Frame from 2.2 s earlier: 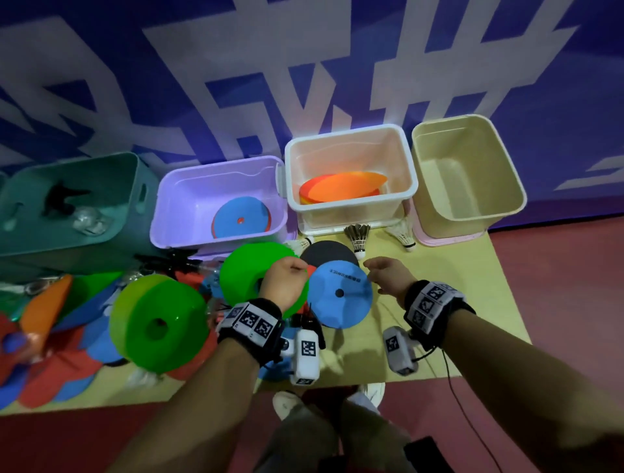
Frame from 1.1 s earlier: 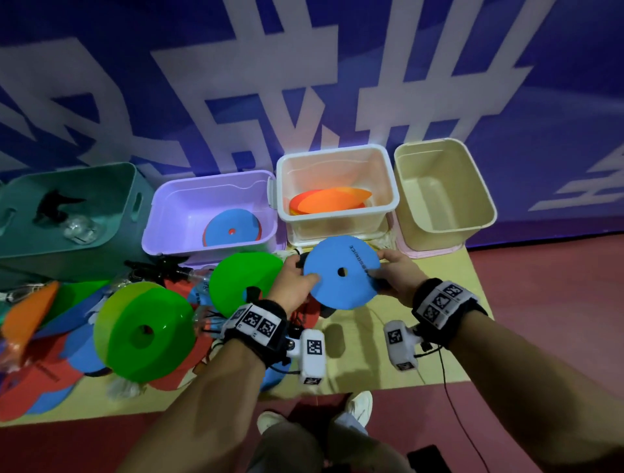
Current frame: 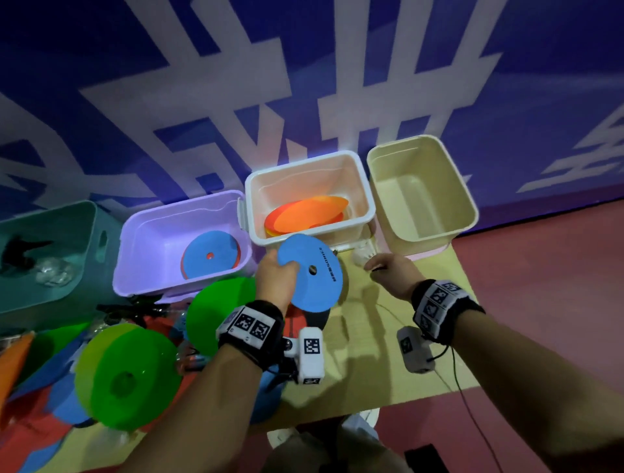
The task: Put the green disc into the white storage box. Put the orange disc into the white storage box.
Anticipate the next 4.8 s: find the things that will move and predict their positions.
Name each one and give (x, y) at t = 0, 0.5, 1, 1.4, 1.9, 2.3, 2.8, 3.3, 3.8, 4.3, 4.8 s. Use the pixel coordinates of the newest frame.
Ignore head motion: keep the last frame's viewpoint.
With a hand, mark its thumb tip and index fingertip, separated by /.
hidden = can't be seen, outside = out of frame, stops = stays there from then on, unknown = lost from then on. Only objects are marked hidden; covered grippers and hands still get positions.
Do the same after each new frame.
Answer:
blue flat disc: (311, 271) (361, 223) (341, 221) (337, 222) (224, 236) (145, 247) (161, 229) (196, 241) (208, 249) (213, 250) (213, 250)
white shuttlecock: (365, 255) (419, 199) (420, 209) hidden hidden hidden hidden hidden hidden hidden hidden
left hand: (296, 265)/(298, 251) (343, 215)/(348, 205) (318, 215)/(327, 202) (313, 220)/(320, 205) (189, 244)/(189, 223) (93, 264)/(90, 238) (114, 241)/(119, 223) (132, 236)/(138, 222) (132, 234)/(140, 224) (131, 245)/(137, 232) (196, 287)/(203, 273)
right hand: (376, 274)/(366, 271) (434, 219)/(421, 216) (405, 226)/(406, 227) (404, 217)/(408, 212) (262, 215)/(267, 203) (186, 242)/(186, 231) (191, 223)/(186, 210) (212, 237)/(204, 226) (219, 243)/(219, 235) (199, 229)/(197, 218) (261, 259)/(257, 249)

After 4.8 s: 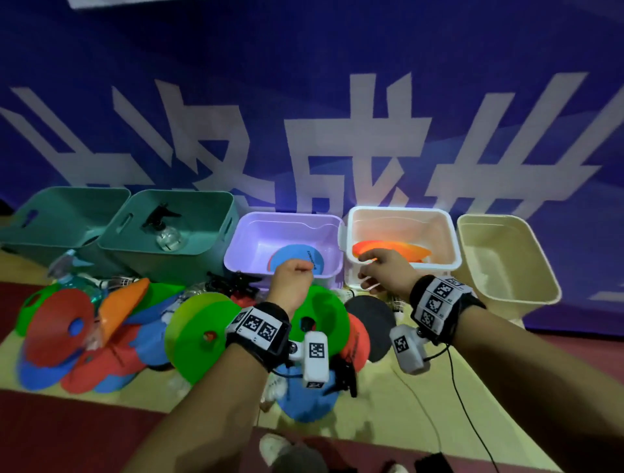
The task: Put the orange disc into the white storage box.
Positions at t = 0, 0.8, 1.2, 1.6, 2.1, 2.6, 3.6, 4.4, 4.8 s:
green cone disc: (318, 318) (318, 318) (314, 320) (311, 314) (264, 325) (240, 339) (243, 262) (393, 237) (405, 235)
clear spray bottle with black trigger: (330, 367) (330, 367) (330, 367) (330, 367) (318, 354) (317, 335) (309, 282) (446, 297) (450, 299)
left hand: (308, 276)/(316, 266) (304, 344)/(299, 331) (309, 347)/(300, 329) (295, 333)/(285, 319) (238, 359)/(233, 340) (225, 373)/(218, 354) (203, 300)/(202, 277) (364, 246)/(372, 231) (390, 239)/(394, 237)
right hand: (362, 270)/(359, 262) (379, 333)/(375, 324) (376, 350)/(371, 340) (375, 355)/(365, 347) (343, 374)/(349, 375) (335, 355)/(340, 359) (338, 274)/(343, 267) (498, 274)/(485, 266) (495, 258)/(485, 255)

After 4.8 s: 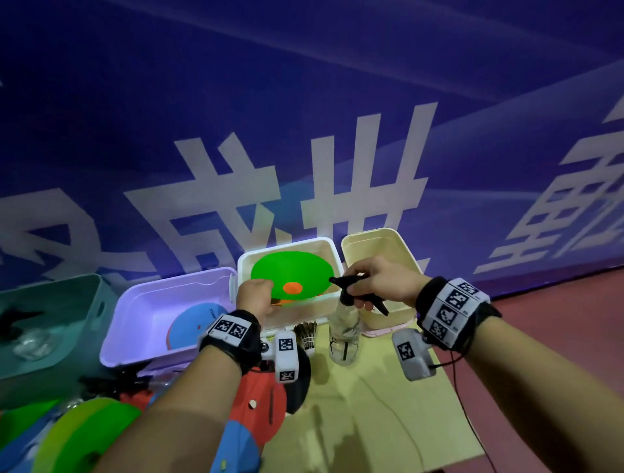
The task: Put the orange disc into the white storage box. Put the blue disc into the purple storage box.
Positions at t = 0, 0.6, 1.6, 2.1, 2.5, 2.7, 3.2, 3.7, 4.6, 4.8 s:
green cone disc: (292, 274) (290, 280) (292, 287) (282, 293) stops
clear spray bottle with black trigger: (345, 325) (363, 299) (369, 313) (365, 326) (295, 368) (180, 441) outside outside outside outside
left hand: (272, 286)/(275, 283) (284, 283)/(280, 284) (317, 288)/(308, 301) (301, 298)/(298, 296) (261, 336)/(258, 302) (206, 404)/(201, 359) outside outside outside outside
right hand: (352, 289)/(345, 287) (362, 277)/(356, 275) (368, 289)/(362, 288) (364, 299)/(358, 297) (297, 311)/(294, 312) (197, 359)/(203, 355) outside outside outside outside

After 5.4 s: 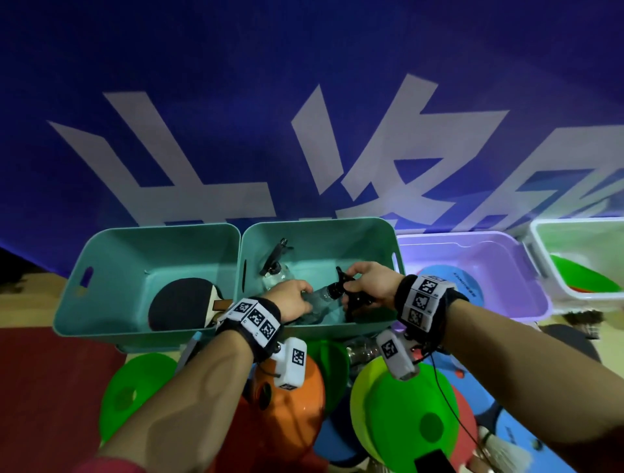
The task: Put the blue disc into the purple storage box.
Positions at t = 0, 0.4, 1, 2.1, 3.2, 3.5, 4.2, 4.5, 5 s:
clear spray bottle with black trigger: (323, 297) (329, 298) (333, 306) (341, 318) hidden hidden hidden hidden hidden
left hand: (312, 306)/(313, 289) (318, 310)/(318, 290) (324, 315)/(321, 298) (328, 308)/(315, 310) (494, 413)/(489, 402) (580, 455)/(580, 455) outside outside (595, 375)/(586, 367)
right hand: (347, 287)/(345, 280) (356, 293)/(351, 287) (366, 316)/(356, 313) (356, 294)/(353, 290) (596, 405)/(572, 389) outside outside outside (611, 342)/(602, 333)

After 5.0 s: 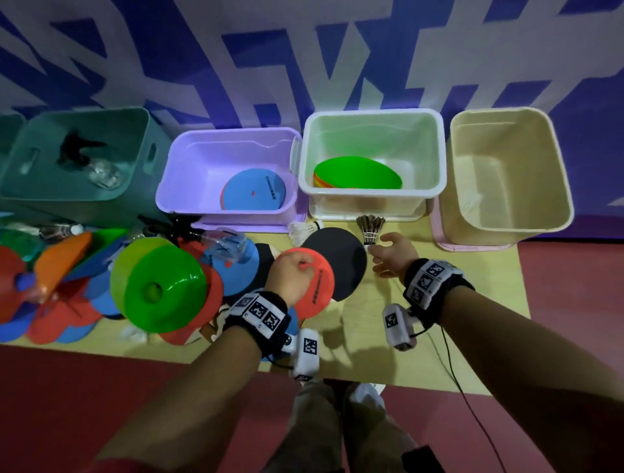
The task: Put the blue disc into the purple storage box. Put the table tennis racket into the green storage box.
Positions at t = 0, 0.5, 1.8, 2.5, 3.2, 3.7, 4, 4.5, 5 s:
black shuttlecock: (370, 229) (370, 231) (295, 267) (310, 243) (493, 188) (610, 134) (551, 151) (536, 189) (562, 203)
black table tennis racket: (336, 261) (336, 261) (330, 262) (373, 238) (559, 219) outside outside outside outside
left hand: (311, 268)/(315, 263) (298, 266)/(305, 262) (310, 267)/(307, 263) (331, 250)/(324, 246) (501, 219)/(496, 204) outside/(620, 148) (546, 171)/(541, 173) (505, 214)/(500, 200) (533, 202)/(518, 181)
right hand: (368, 246)/(378, 240) (362, 243)/(374, 247) (353, 265)/(357, 252) (402, 230)/(415, 215) (605, 236)/outside (593, 266)/(613, 267) outside outside outside

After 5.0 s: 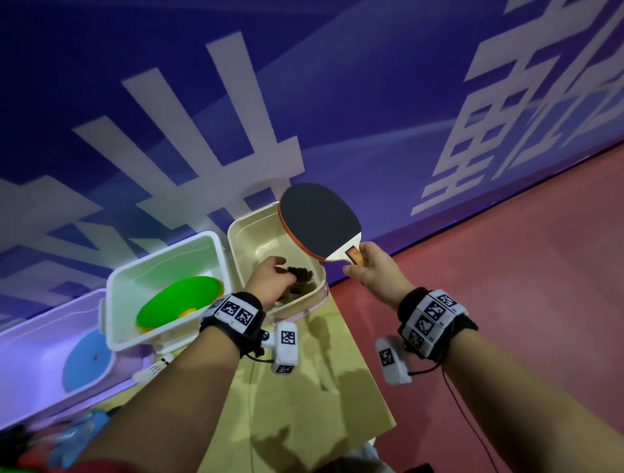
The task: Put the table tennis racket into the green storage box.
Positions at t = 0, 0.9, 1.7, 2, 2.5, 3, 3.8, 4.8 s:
black shuttlecock: (298, 276) outside hidden hidden hidden hidden hidden hidden
black table tennis racket: (320, 222) outside outside outside outside outside outside outside
left hand: (293, 276)/(285, 261) outside outside outside outside outside outside outside
right hand: (343, 268)/(352, 259) outside outside outside outside outside outside outside

